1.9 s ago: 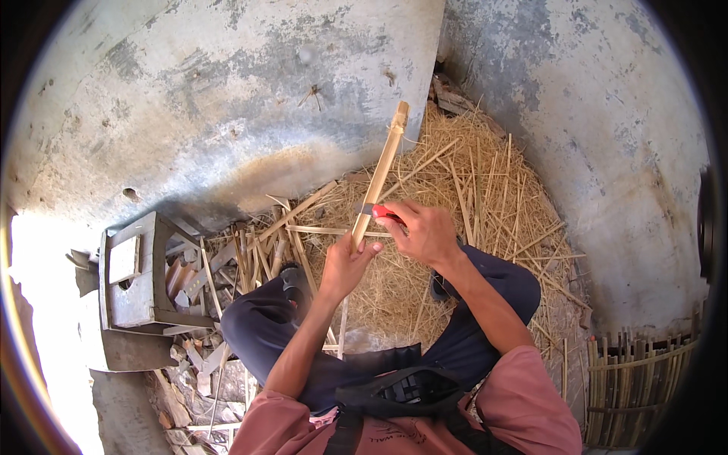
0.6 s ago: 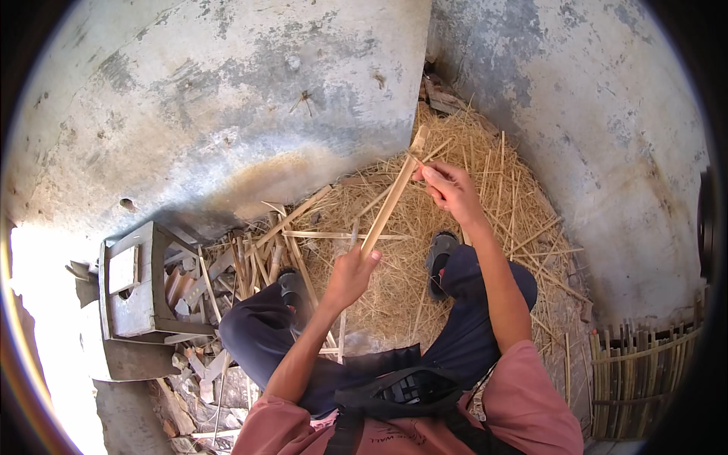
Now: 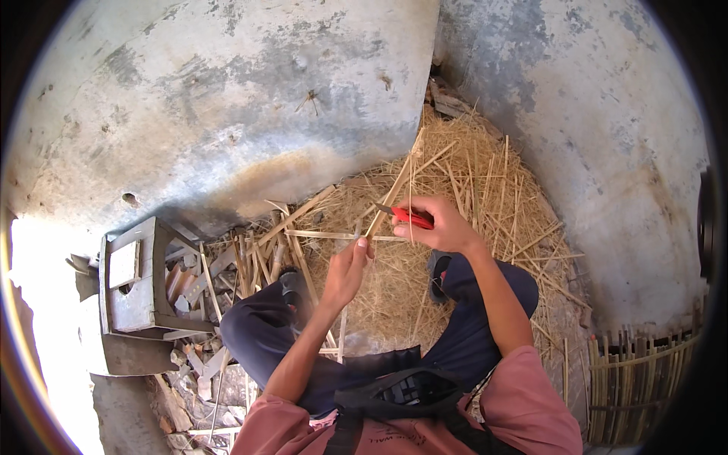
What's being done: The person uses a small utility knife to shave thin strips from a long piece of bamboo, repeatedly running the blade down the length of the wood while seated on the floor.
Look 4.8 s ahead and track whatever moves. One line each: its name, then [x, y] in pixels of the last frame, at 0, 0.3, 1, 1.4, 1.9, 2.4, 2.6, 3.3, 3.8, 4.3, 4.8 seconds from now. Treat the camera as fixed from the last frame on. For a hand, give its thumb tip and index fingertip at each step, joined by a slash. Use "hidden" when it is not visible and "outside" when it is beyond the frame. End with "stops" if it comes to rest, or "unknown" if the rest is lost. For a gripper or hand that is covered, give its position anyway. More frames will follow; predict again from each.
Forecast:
flat bamboo strip: [395, 190] [381, 183] [390, 185] [403, 194] [407, 197] [403, 194] [404, 196] [404, 196] [379, 248] [360, 260] [363, 260]
red utility knife: [412, 217] [480, 172] [438, 185] [451, 181] [459, 179] [454, 183] [457, 185] [462, 183] [439, 194] [413, 213] [411, 214]
left hand: [361, 239]/[369, 257] [357, 235]/[363, 249] [363, 240]/[365, 248] [370, 243]/[369, 250] [366, 242]/[374, 267] [365, 242]/[373, 261] [365, 241]/[371, 259] [366, 242]/[373, 257] [372, 245]/[369, 240] stops
right hand: [403, 227]/[400, 216] [463, 167]/[455, 152] [419, 183]/[425, 170] [429, 176]/[428, 170] [434, 177]/[430, 172] [433, 174]/[424, 168] [436, 174]/[426, 171] [437, 173]/[436, 163] [408, 199]/[407, 183] [382, 224]/[379, 206] [383, 228]/[377, 205]

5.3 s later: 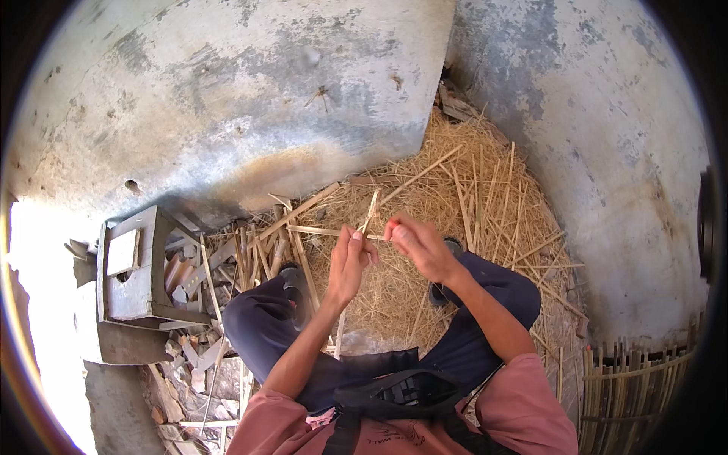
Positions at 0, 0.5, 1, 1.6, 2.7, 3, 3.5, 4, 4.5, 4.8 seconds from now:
red utility knife: [396, 232] [375, 243] [374, 245] [375, 246] [375, 246] [375, 247] [375, 248] hidden hidden hidden
right hand: [395, 228]/[390, 235] [373, 245]/[370, 256] [372, 248]/[370, 260] [372, 250]/[370, 261] [373, 251]/[366, 257] [375, 252]/[366, 257] [375, 250]/[366, 260] stops

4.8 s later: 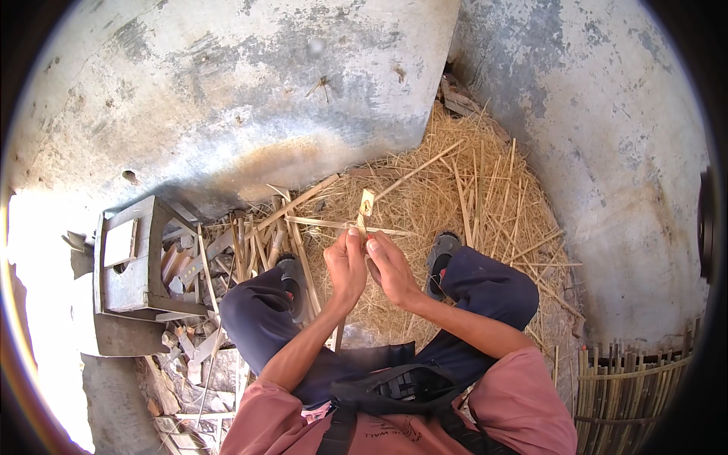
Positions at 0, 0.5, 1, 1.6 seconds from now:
flat bamboo strip: [353, 263] [344, 266] [354, 278] [380, 271]
red utility knife: hidden [378, 244] [408, 232] [436, 212]
left hand: [351, 230]/[360, 250] [341, 218]/[355, 236] [364, 225]/[379, 242] [360, 224]/[353, 211]
right hand: [372, 239]/[367, 253] [374, 247]/[374, 251] [375, 239]/[376, 228] [401, 209]/[405, 207]

